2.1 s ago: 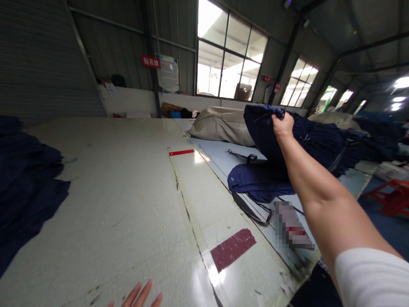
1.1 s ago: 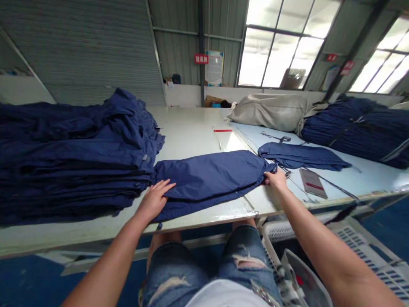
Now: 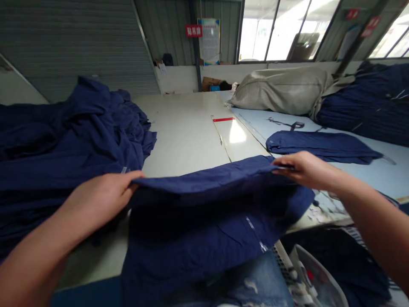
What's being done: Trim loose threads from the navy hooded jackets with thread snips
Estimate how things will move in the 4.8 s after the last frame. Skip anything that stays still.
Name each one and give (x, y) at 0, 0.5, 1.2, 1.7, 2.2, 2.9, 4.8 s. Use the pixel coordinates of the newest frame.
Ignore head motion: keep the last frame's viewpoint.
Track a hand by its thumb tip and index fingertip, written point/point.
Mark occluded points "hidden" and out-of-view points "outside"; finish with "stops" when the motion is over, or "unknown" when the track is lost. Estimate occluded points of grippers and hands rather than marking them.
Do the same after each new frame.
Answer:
navy hooded jacket: (211, 217) (219, 200) (215, 219) (217, 221) (216, 208) (218, 199) (222, 200)
metal thread snips: (284, 167) (260, 166) (280, 229) (236, 181) (246, 185) (262, 192) (236, 170)
left hand: (132, 185)/(143, 185) (194, 203)/(191, 178) (176, 274)/(180, 235) (191, 211)/(195, 197) (183, 190)/(193, 188) (192, 222)/(198, 198) (186, 194)/(192, 177)
right hand: (273, 172)/(270, 173) (267, 161)/(256, 159) (292, 220)/(272, 212) (240, 184)/(231, 178) (247, 182)/(238, 181) (254, 202)/(248, 193) (245, 169)/(230, 162)

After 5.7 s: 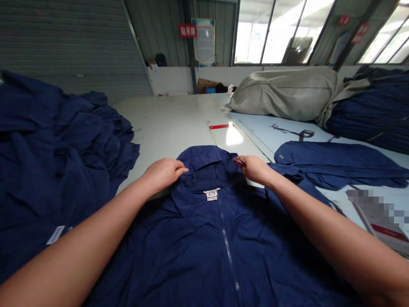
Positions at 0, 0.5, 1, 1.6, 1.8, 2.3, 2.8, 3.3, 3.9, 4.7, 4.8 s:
navy hooded jacket: (224, 239) (217, 217) (217, 212) (217, 206) (218, 206) (217, 204) (220, 214) (221, 223) (223, 234) (220, 231) (220, 232)
metal thread snips: (241, 167) (247, 153) (246, 143) (253, 137) (254, 136) (255, 136) (258, 133) (235, 158) (230, 189) (241, 207) (241, 208)
left hand: (188, 171)/(185, 177) (198, 155)/(197, 156) (189, 142)/(188, 142) (183, 142)/(184, 145) (183, 142)/(183, 144) (178, 145)/(179, 143) (187, 148)/(186, 146) (199, 165)/(199, 164) (200, 203)/(198, 191) (204, 221)/(201, 227) (208, 221)/(203, 225)

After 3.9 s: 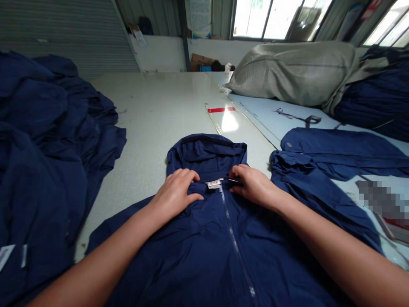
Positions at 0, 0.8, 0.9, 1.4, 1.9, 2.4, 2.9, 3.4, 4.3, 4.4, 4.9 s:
metal thread snips: (235, 181) (250, 202) (249, 202) (244, 205) (239, 201) (239, 194) stops
left hand: (201, 197)/(199, 183) (208, 219)/(204, 226) (213, 219)/(208, 223) (218, 216)/(219, 204) (219, 210)/(214, 208) (214, 195)/(211, 208) (214, 194)/(210, 207) (214, 193)/(211, 205) (219, 204)/(219, 202) (218, 203)/(218, 205) (213, 197)/(212, 204)
right hand: (234, 189)/(231, 181) (240, 212)/(239, 213) (241, 212)/(239, 213) (240, 211)/(241, 213) (221, 209)/(221, 205) (225, 197)/(227, 202) (218, 207)/(217, 194) (223, 198)/(227, 202) (236, 197)/(226, 196) (236, 198)/(225, 196) (232, 197)/(226, 197)

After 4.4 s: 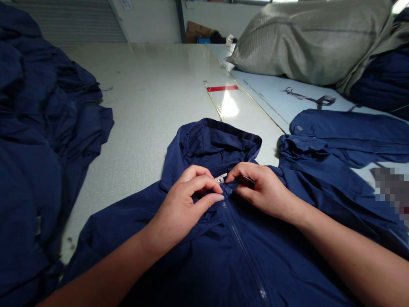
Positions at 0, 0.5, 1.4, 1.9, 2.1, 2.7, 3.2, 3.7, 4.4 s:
metal thread snips: (247, 181) (245, 181) (250, 169) (243, 168) (233, 178) (233, 187) stops
left hand: (221, 195)/(221, 196) (215, 187)/(214, 196) (222, 200)/(212, 200) (219, 187)/(217, 197) (219, 188)/(218, 198) (218, 189)/(220, 200) stops
right hand: (240, 188)/(229, 186) (236, 186)/(229, 186) (240, 184)/(228, 172) (246, 171)/(228, 163) (239, 183)/(228, 174) (240, 195)/(229, 183) (238, 194)/(226, 184) (236, 193)/(227, 185) (235, 189)/(227, 183)

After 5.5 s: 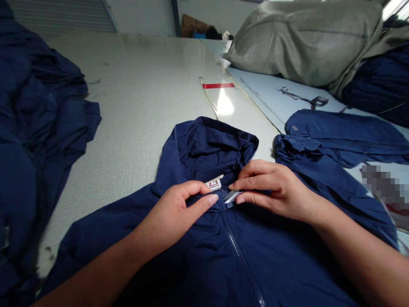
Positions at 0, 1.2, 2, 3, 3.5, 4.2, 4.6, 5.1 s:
metal thread snips: (233, 196) (232, 196) (231, 192) (231, 197) (230, 200) (238, 179) (244, 204) (257, 185)
right hand: (238, 204)/(229, 192) (237, 202)/(230, 193) (238, 199)/(230, 189) (238, 204)/(229, 194) (237, 204)/(227, 195) (240, 190)/(232, 181) (222, 205)/(222, 207) (226, 198)/(223, 181)

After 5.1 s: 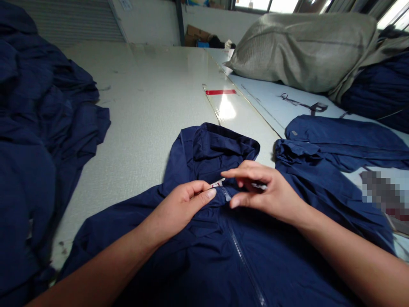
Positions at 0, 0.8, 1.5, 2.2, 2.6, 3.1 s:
metal thread snips: (257, 186) (240, 177) (243, 191) (236, 192) (231, 189) (232, 197)
left hand: (219, 192)/(213, 205) (217, 187)/(213, 201) (227, 201)/(227, 192) (225, 202)/(224, 202) (222, 196)/(220, 200) (220, 196)/(219, 203)
right hand: (228, 198)/(225, 182) (238, 184)/(230, 176) (225, 192)/(224, 198) (220, 200)/(220, 198) (235, 196)/(226, 189) (235, 203)/(229, 198)

